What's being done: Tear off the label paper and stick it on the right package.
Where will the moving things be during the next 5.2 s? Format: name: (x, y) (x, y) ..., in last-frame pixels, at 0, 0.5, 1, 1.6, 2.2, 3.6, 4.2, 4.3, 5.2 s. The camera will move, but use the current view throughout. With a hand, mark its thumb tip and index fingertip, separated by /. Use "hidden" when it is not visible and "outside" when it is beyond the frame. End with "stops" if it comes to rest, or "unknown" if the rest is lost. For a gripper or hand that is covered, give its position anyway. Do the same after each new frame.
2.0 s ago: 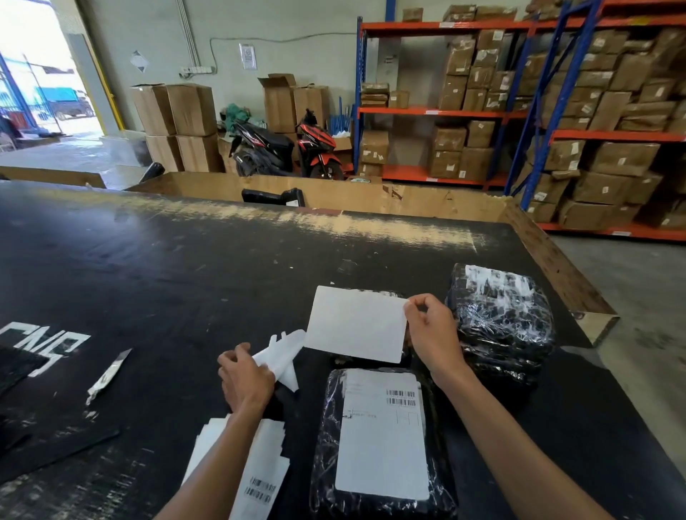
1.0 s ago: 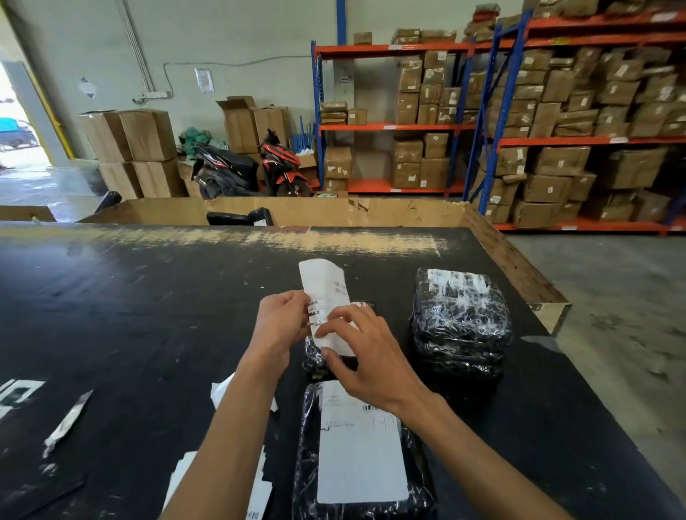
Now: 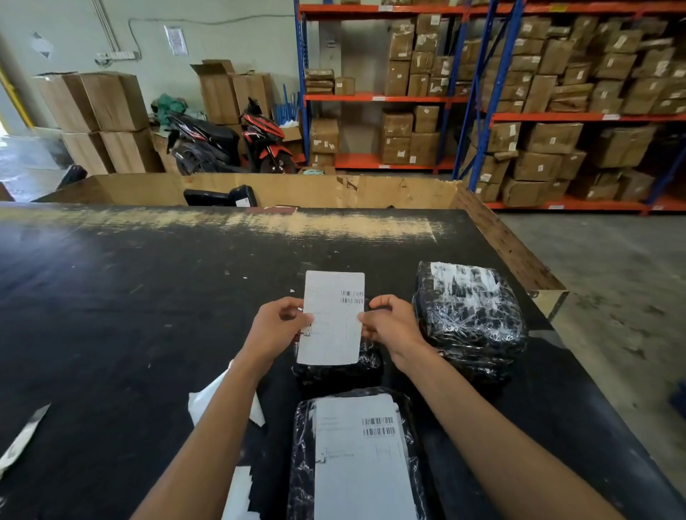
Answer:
white barcode shipping label: (331, 317) (334, 319) (334, 317) (336, 326) (337, 326) (334, 326) (331, 302) (334, 319) (365, 466)
black plastic-wrapped package: (338, 356) (338, 356) (338, 356) (338, 356) (338, 356) (336, 332) (338, 322) (345, 346) outside
left hand: (309, 317)/(312, 310) (318, 323)/(314, 317) (318, 324)/(313, 309) (315, 316)/(319, 299) (315, 309)/(318, 293) (316, 337)/(312, 329) (283, 299)/(268, 282) (278, 314)/(267, 293) (298, 463)/(303, 425)
right hand: (362, 318)/(369, 309) (367, 314)/(364, 306) (349, 332)/(355, 310) (353, 320)/(336, 289) (360, 319)/(351, 286) (341, 344)/(367, 318) (373, 302)/(376, 290) (390, 310)/(386, 306) (407, 453)/(425, 409)

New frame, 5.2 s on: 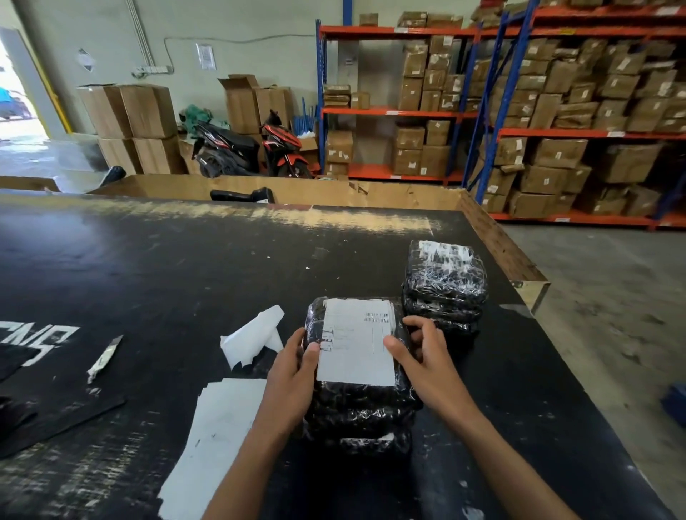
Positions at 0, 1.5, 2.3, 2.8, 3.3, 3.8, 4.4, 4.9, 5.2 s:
black plastic-wrapped package: (359, 354) (346, 363) stops
white barcode shipping label: (220, 445) (236, 428) (215, 353) (185, 402) (158, 471) (206, 374) (287, 312) (295, 277) (290, 285)
white label backing paper: hidden hidden hidden hidden hidden (210, 353) (243, 329) (257, 338) (257, 339)
left hand: (314, 339)/(318, 322) (199, 448)/(202, 429) (148, 428)/(175, 418) (156, 419)/(183, 414) (178, 416)/(191, 417) (169, 391)/(156, 408) (196, 312)/(204, 323) (235, 326)/(230, 322) (245, 321)/(236, 310)
right hand: (385, 337)/(401, 319) (258, 416)/(259, 428) (214, 384)/(221, 369) (192, 412)/(268, 318) (187, 425)/(196, 412) (267, 353)/(261, 359) (339, 279)/(339, 287) (347, 258)/(345, 263) (340, 264)/(339, 270)

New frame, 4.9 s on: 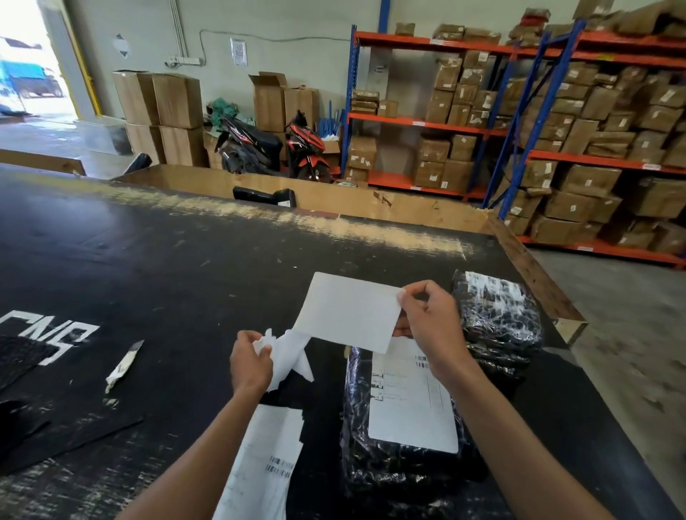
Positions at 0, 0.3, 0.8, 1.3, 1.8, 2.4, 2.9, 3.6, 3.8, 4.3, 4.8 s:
white barcode shipping label: (349, 311) (342, 319) (322, 347) (394, 351) (497, 326) (499, 288) (492, 297) (484, 306) (481, 307) (487, 308) (487, 310)
white label backing paper: (281, 355) (281, 357) (263, 359) stops
left hand: (264, 345)/(259, 340) (276, 342)/(267, 328) (312, 308)/(320, 328) (378, 338)/(395, 348) (467, 323)/(487, 322) (484, 286)/(467, 259) (484, 304)/(470, 262) (481, 287)/(481, 274) (476, 282)/(474, 272) (501, 306)/(469, 272) (488, 334)/(472, 272)
right hand: (404, 293)/(401, 297) (394, 298)/(393, 304) (337, 357)/(340, 352) (387, 445)/(393, 386) (544, 341)/(541, 344) (530, 298)/(533, 299) (512, 313)/(524, 303) (521, 303)/(509, 280) (512, 300)/(502, 277) (506, 327)/(512, 283) (515, 328)/(512, 286)

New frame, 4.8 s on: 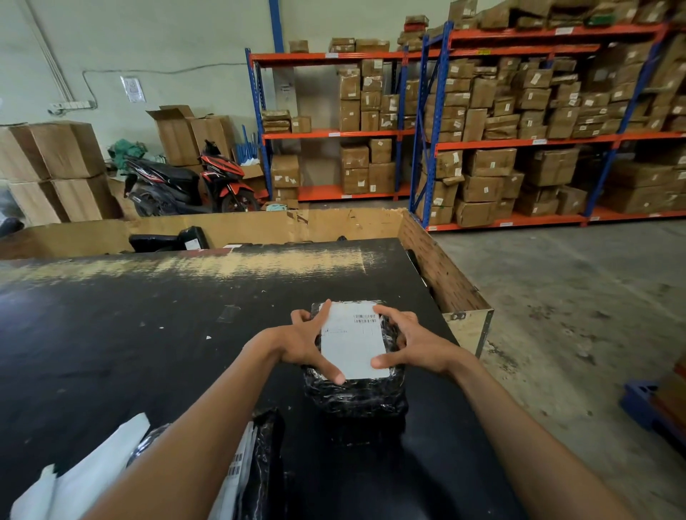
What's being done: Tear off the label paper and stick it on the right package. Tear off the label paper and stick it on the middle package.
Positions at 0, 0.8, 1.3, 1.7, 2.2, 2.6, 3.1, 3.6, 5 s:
white barcode shipping label: (354, 340) (354, 338) (356, 335) (376, 334) (399, 502) outside outside stops
black plastic-wrapped package: (355, 348) (355, 347) (357, 345) (375, 348) outside outside outside stops
left hand: (342, 378)/(328, 300) (331, 325)/(326, 302) (336, 354)/(322, 331) (345, 348)/(312, 322) outside/(323, 490) outside outside outside outside
right hand: (372, 362)/(372, 307) (373, 318)/(383, 293) (381, 337)/(386, 342) (410, 343)/(402, 343) outside/(436, 507) outside/(436, 517) outside outside outside

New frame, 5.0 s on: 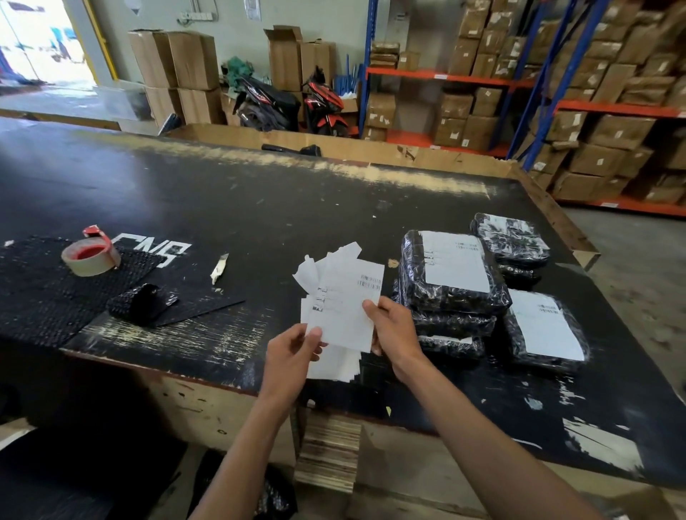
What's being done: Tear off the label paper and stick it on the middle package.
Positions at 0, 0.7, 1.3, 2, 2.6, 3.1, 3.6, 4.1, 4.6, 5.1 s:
white barcode shipping label: (345, 305) (371, 273) (381, 285) (358, 353) (340, 328) (345, 343) (342, 346) (328, 338) (334, 296) (398, 267)
white label backing paper: hidden hidden hidden hidden hidden hidden hidden hidden (317, 297) (330, 284)
left hand: (319, 326)/(325, 329) (324, 315)/(333, 312) (340, 310)/(348, 314) (347, 313)/(353, 315) (324, 301)/(342, 302) (337, 307)/(349, 305) (336, 309)/(345, 311) (334, 307)/(338, 313) (291, 304)/(300, 313) (302, 254)/(305, 271)
right hand: (367, 303)/(358, 310) (369, 289)/(371, 274) (371, 300)/(380, 281) (359, 315)/(350, 317) (349, 312)/(342, 300) (348, 316)/(346, 306) (346, 316)/(340, 309) (341, 305)/(337, 311) (373, 293)/(369, 299) (437, 236)/(431, 249)

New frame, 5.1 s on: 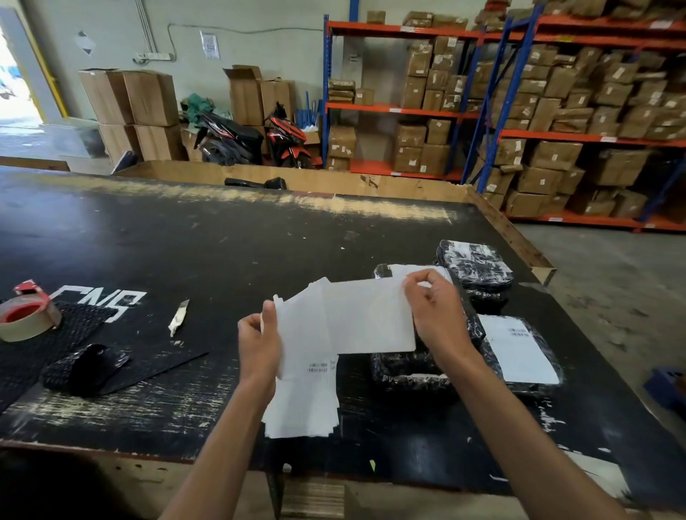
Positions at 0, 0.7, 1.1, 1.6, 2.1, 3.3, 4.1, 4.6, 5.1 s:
white barcode shipping label: (370, 316) (388, 262) (383, 258) (429, 234) (479, 221) (479, 246) (477, 252) (471, 261) (472, 263)
white label backing paper: (301, 327) (303, 307) (304, 307) (284, 313) stops
left hand: (269, 300)/(273, 317) (293, 293)/(291, 296) (308, 291)/(283, 281) (398, 206)/(414, 233) (462, 236)/(470, 234) (467, 248)/(450, 231) (457, 258)/(471, 227) (457, 252)/(446, 242) (460, 250)/(460, 242)
right hand: (406, 275)/(403, 288) (425, 233)/(419, 239) (419, 229)/(415, 234) (445, 209)/(441, 211) (505, 267)/(500, 242) (498, 249)/(497, 248) (483, 264)/(495, 253) (486, 256)/(478, 236) (486, 255)/(484, 244)

